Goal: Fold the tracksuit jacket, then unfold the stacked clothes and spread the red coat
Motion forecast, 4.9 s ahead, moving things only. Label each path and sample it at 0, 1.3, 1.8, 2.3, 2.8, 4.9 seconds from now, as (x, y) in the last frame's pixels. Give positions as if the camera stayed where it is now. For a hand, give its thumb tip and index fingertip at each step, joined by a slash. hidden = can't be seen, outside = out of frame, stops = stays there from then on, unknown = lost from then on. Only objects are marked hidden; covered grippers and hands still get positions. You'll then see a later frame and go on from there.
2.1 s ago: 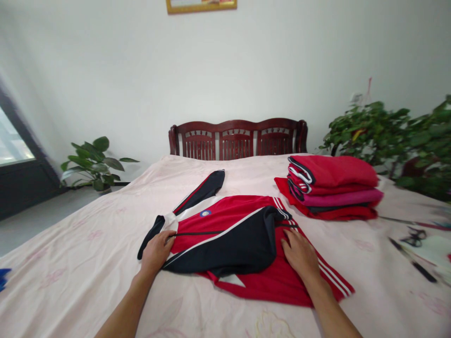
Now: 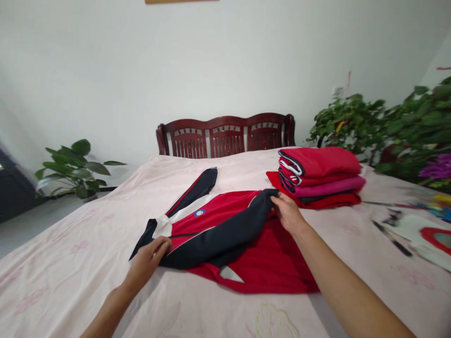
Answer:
red and navy tracksuit jacket: (225, 237) (227, 228) (226, 227) (231, 232) (228, 236) (233, 234)
left hand: (170, 241)/(172, 247) (175, 241)/(178, 238) (207, 256)/(217, 245) (205, 263)/(208, 246) (180, 280)/(186, 282) (179, 238)/(178, 246)
right hand: (270, 196)/(266, 194) (278, 208)/(276, 205) (260, 206)/(259, 207) unknown

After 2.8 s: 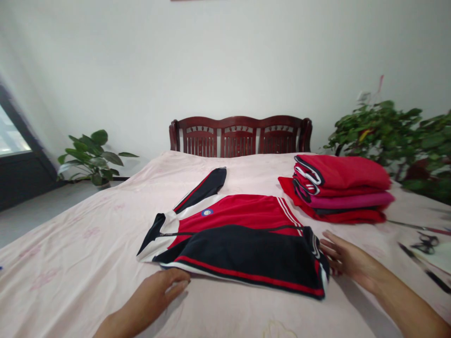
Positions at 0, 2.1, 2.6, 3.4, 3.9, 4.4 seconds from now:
left hand: (186, 280)/(190, 282) (186, 235)/(185, 243) (186, 227)/(186, 234) (190, 230)/(191, 230) (195, 250)/(196, 232) (194, 250)/(194, 233)
right hand: (324, 232)/(323, 232) (328, 228)/(327, 220) (324, 233)/(323, 228) (321, 241)/(314, 228) (296, 254)/(289, 238) (306, 248)/(302, 235)

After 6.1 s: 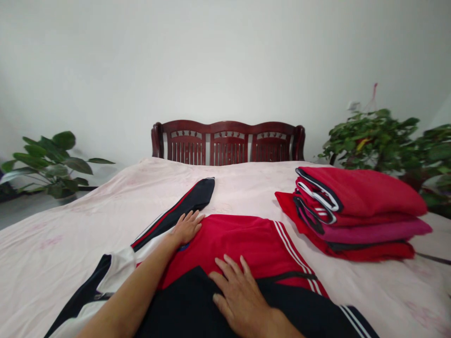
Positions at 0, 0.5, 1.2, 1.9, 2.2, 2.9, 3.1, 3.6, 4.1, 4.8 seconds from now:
red and navy tracksuit jacket: (218, 274) (219, 276) (211, 273) (206, 280) (211, 287) (210, 285) (207, 284) (210, 291) stops
left hand: (200, 224)/(204, 216) (220, 248)/(223, 231) (167, 226)/(160, 221) (158, 221)/(161, 224) (158, 241)/(155, 255) (167, 237)/(171, 238) (168, 241)/(170, 244) (199, 253)/(200, 247) (194, 284)/(209, 278) (160, 242)/(160, 248)
right hand: (212, 296)/(207, 275) (227, 256)/(224, 242) (250, 217)/(249, 211) (255, 227)/(257, 231) (262, 238)/(264, 242) (201, 229)/(201, 227) (195, 225)/(195, 223) (203, 275)/(197, 268) (197, 211)/(197, 212) (252, 241)/(256, 223)

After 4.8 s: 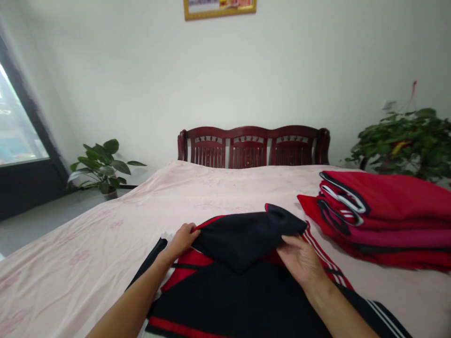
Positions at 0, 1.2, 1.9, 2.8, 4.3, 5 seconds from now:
red and navy tracksuit jacket: (243, 270) (246, 278) (246, 275) (244, 274) (253, 282) (258, 283)
left hand: (197, 231)/(197, 236) (221, 262)/(228, 246) (199, 249)/(207, 248) (193, 229)/(192, 220) (219, 284)/(217, 261) (218, 285)/(215, 263)
right hand: (280, 234)/(283, 219) (302, 230)/(300, 225) (312, 236)/(309, 230) (309, 235)/(318, 223) (318, 282)/(311, 263) (324, 286)/(319, 268)

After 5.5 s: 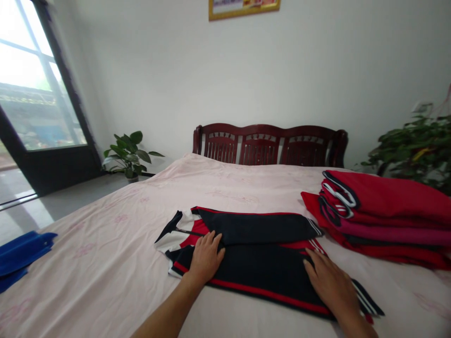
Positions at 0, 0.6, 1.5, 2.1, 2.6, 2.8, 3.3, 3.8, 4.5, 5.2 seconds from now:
red and navy tracksuit jacket: (254, 253) (253, 253) (247, 253) (247, 254) (248, 256) (246, 256) (248, 255) (250, 256) (246, 254) (243, 256)
right hand: (308, 260)/(308, 249) (327, 261)/(329, 251) (347, 270)/(339, 272) (349, 271)/(343, 270) (284, 232)/(284, 223) (236, 246)/(234, 232) (235, 256)/(232, 240) (235, 255)/(233, 239) (235, 255)/(233, 239) (238, 251)/(236, 238)

